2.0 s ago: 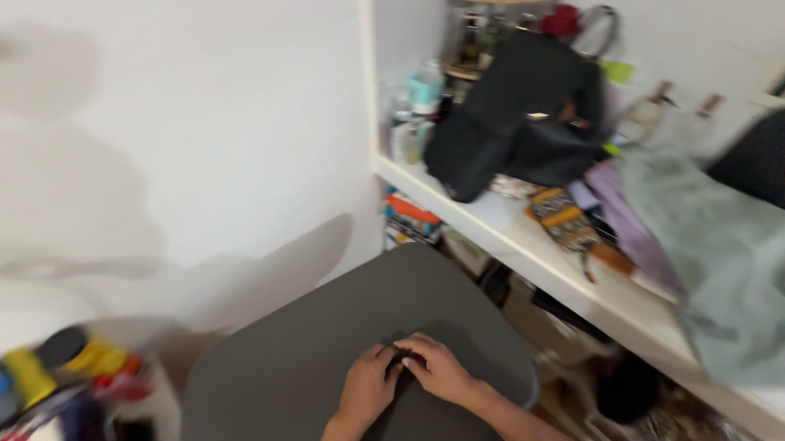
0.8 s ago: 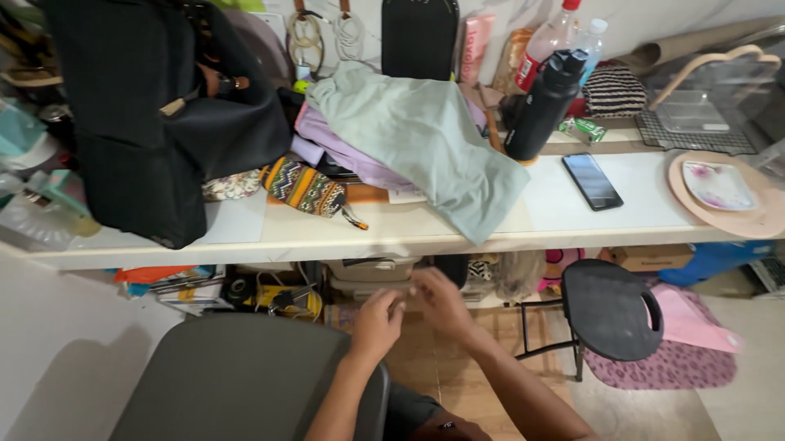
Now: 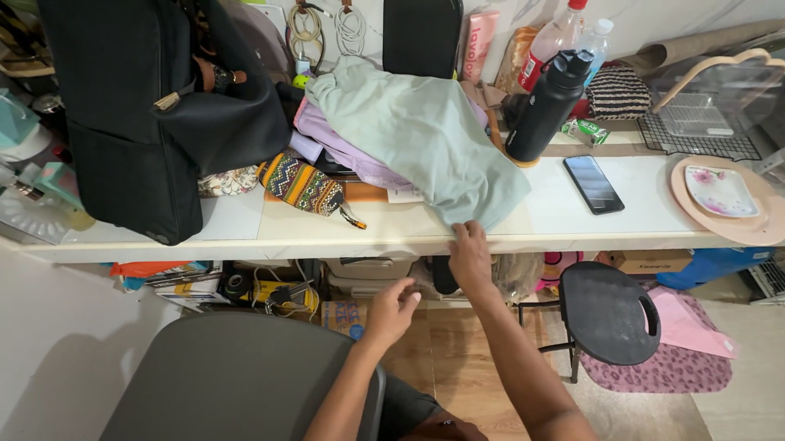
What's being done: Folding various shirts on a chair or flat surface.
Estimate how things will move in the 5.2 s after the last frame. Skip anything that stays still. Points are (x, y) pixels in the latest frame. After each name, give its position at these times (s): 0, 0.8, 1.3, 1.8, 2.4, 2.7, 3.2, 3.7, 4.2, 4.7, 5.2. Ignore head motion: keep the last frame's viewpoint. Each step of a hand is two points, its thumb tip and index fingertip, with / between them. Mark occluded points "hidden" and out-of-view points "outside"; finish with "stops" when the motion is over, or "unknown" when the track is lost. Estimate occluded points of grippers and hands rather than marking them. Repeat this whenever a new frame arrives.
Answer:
light mint green t-shirt: (423, 137) (403, 154) (389, 161) (381, 169) (383, 199) (378, 217) (388, 250) (364, 338) outside outside outside
left hand: (417, 294)/(411, 279) (396, 260)/(403, 253) (384, 281)/(385, 278) (379, 259)/(369, 251) (391, 286)/(392, 275) (381, 280)/(379, 270) (385, 276)/(387, 270) (341, 303)/(340, 289) (324, 433)/(262, 374) outside outside
right hand: (453, 243)/(454, 226) (398, 285)/(395, 282) (418, 234)/(439, 214) (418, 278)/(411, 275) (415, 240)/(448, 212) (419, 244)/(413, 226) (416, 275)/(401, 263) (407, 306)/(377, 297) (332, 326)/(286, 341) outside outside

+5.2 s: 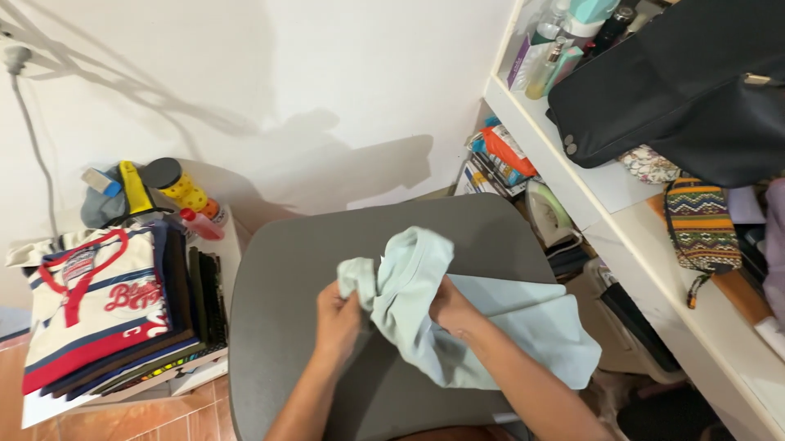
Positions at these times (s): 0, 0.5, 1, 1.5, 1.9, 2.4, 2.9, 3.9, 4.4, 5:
light mint green t-shirt: (442, 325) (440, 314) (400, 287) (388, 268) (392, 269) (393, 262) (391, 265) (393, 244) (384, 245) (391, 254)
left hand: (366, 284)/(375, 282) (343, 276)/(360, 279) (284, 262)/(278, 254) (320, 262)/(315, 259) (339, 315)/(331, 312) (392, 301)/(373, 278) (383, 281)/(386, 269) (287, 234)/(270, 208) (271, 262)/(262, 240) (290, 271)/(296, 258)
right hand: (410, 296)/(407, 267) (445, 256)/(420, 253) (521, 217)/(516, 207) (481, 234)/(481, 226) (462, 272)/(463, 270) (434, 305)/(425, 289) (446, 273)/(424, 277) (484, 212)/(480, 188) (516, 233)/(489, 213) (518, 243)/(501, 229)

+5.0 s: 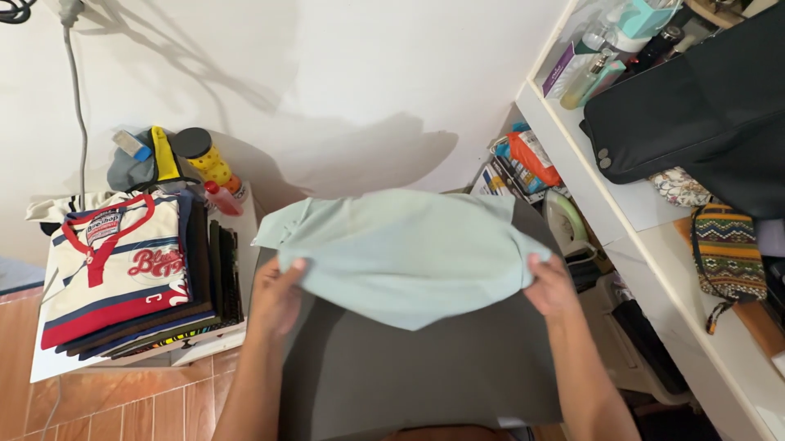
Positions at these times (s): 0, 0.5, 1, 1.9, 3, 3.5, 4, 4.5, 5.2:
light mint green t-shirt: (405, 255) (404, 269) (412, 237) (411, 267) (412, 258) (410, 243) (408, 244) (411, 244) (412, 264)
left hand: (302, 264)/(309, 250) (309, 302)/(311, 287) (283, 233)/(277, 200) (295, 287)/(297, 275) (381, 270)/(369, 243) (401, 264)/(385, 229) (396, 263)/(378, 228) (338, 267)/(334, 246) (332, 309)/(327, 308)
right hand: (533, 256)/(516, 240) (527, 284)/(520, 272) (556, 226)/(545, 210) (523, 288)/(517, 270) (520, 267)/(527, 253) (510, 234)/(521, 217) (410, 258)/(410, 227) (484, 256)/(486, 237) (500, 293)/(499, 291)

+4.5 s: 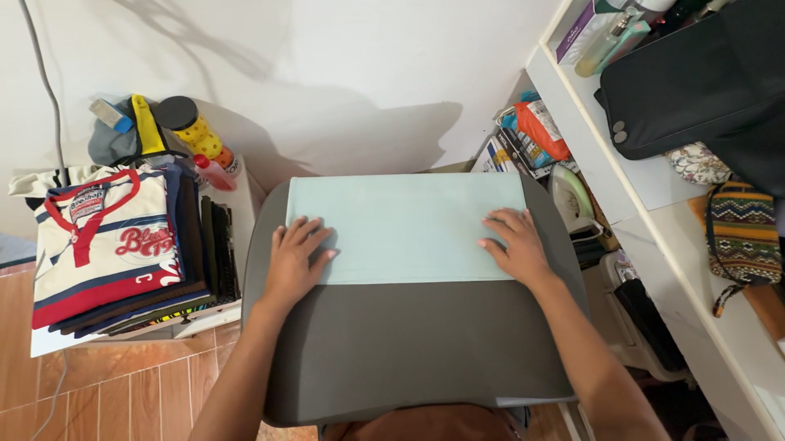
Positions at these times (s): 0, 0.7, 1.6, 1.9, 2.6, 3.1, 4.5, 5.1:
light mint green t-shirt: (407, 229) (408, 250) (404, 271) (404, 277) (410, 279) (413, 286) (409, 290) (411, 301)
left hand: (332, 253)/(328, 231) (326, 296)/(321, 295) (354, 280)/(332, 238) (402, 274)/(389, 229) (368, 263)/(343, 223) (386, 321)/(366, 273) (354, 276)/(325, 236) (409, 301)/(401, 253)
right hand: (482, 242)/(484, 222) (498, 280)/(497, 277) (478, 264)/(496, 228) (424, 257)/(431, 219) (473, 263)/(481, 224) (476, 316)/(487, 271) (475, 267)/(484, 231) (424, 302)/(423, 257)

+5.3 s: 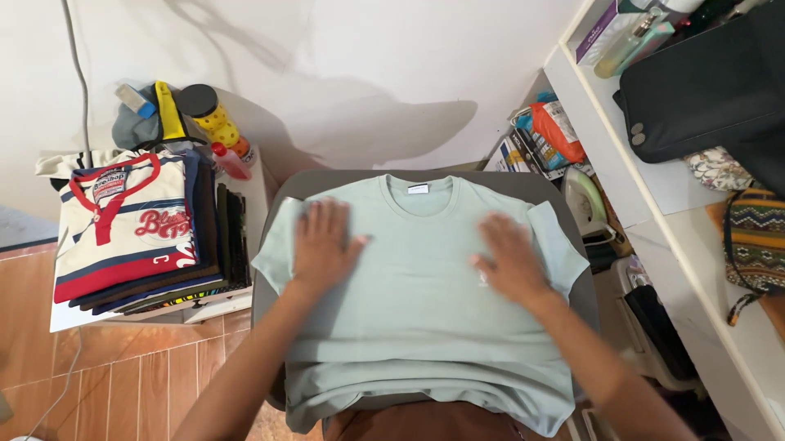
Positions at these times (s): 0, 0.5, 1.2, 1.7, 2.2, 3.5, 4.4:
light mint green t-shirt: (422, 292) (419, 296) (422, 292) (421, 290) (418, 285) (423, 289) (430, 306)
left hand: (365, 238)/(340, 202) (386, 223)/(358, 186) (333, 200)/(299, 175) (353, 263)/(335, 224) (396, 251)/(386, 212) (294, 265)/(313, 264) (260, 246)/(272, 232)
right hand: (470, 266)/(475, 228) (452, 230)/(468, 194) (506, 210)/(527, 184) (497, 259)/(505, 223) (451, 242)/(457, 209) (556, 264)/(530, 265) (633, 247)/(613, 229)

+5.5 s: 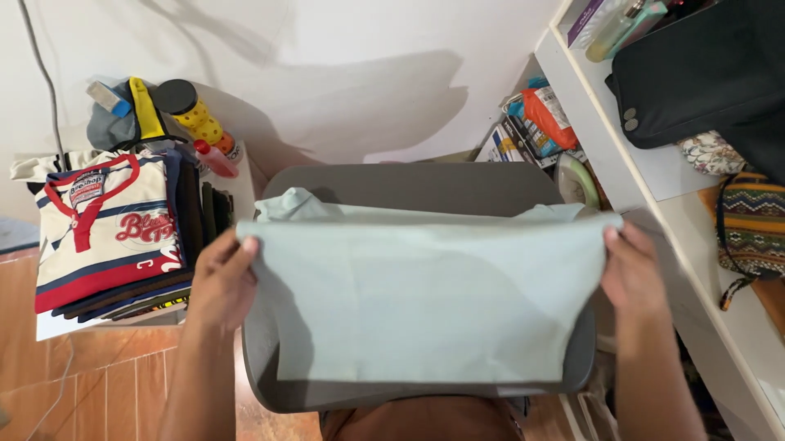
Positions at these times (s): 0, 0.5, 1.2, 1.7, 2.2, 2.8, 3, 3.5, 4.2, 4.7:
light mint green t-shirt: (423, 292) (417, 274) (418, 172) (415, 228) (417, 209) (410, 215) (407, 219) (412, 247) (410, 280) (410, 298)
left hand: (257, 244)/(268, 227) (300, 241)/(303, 239) (255, 118)/(266, 112) (279, 250)/(293, 252) (281, 167)/(291, 170) (282, 236)/(292, 233) (294, 246)/(301, 249) (481, 340)/(475, 294) (380, 236)/(384, 225) (311, 287)/(314, 269)
right hand: (606, 233)/(595, 220) (532, 249)/(530, 234) (599, 113)/(599, 104) (555, 255)/(541, 244) (555, 166)/(556, 156) (562, 220)/(549, 218) (539, 229)/(529, 230) (439, 219)/(424, 202) (471, 270)/(460, 237) (491, 278)/(477, 265)

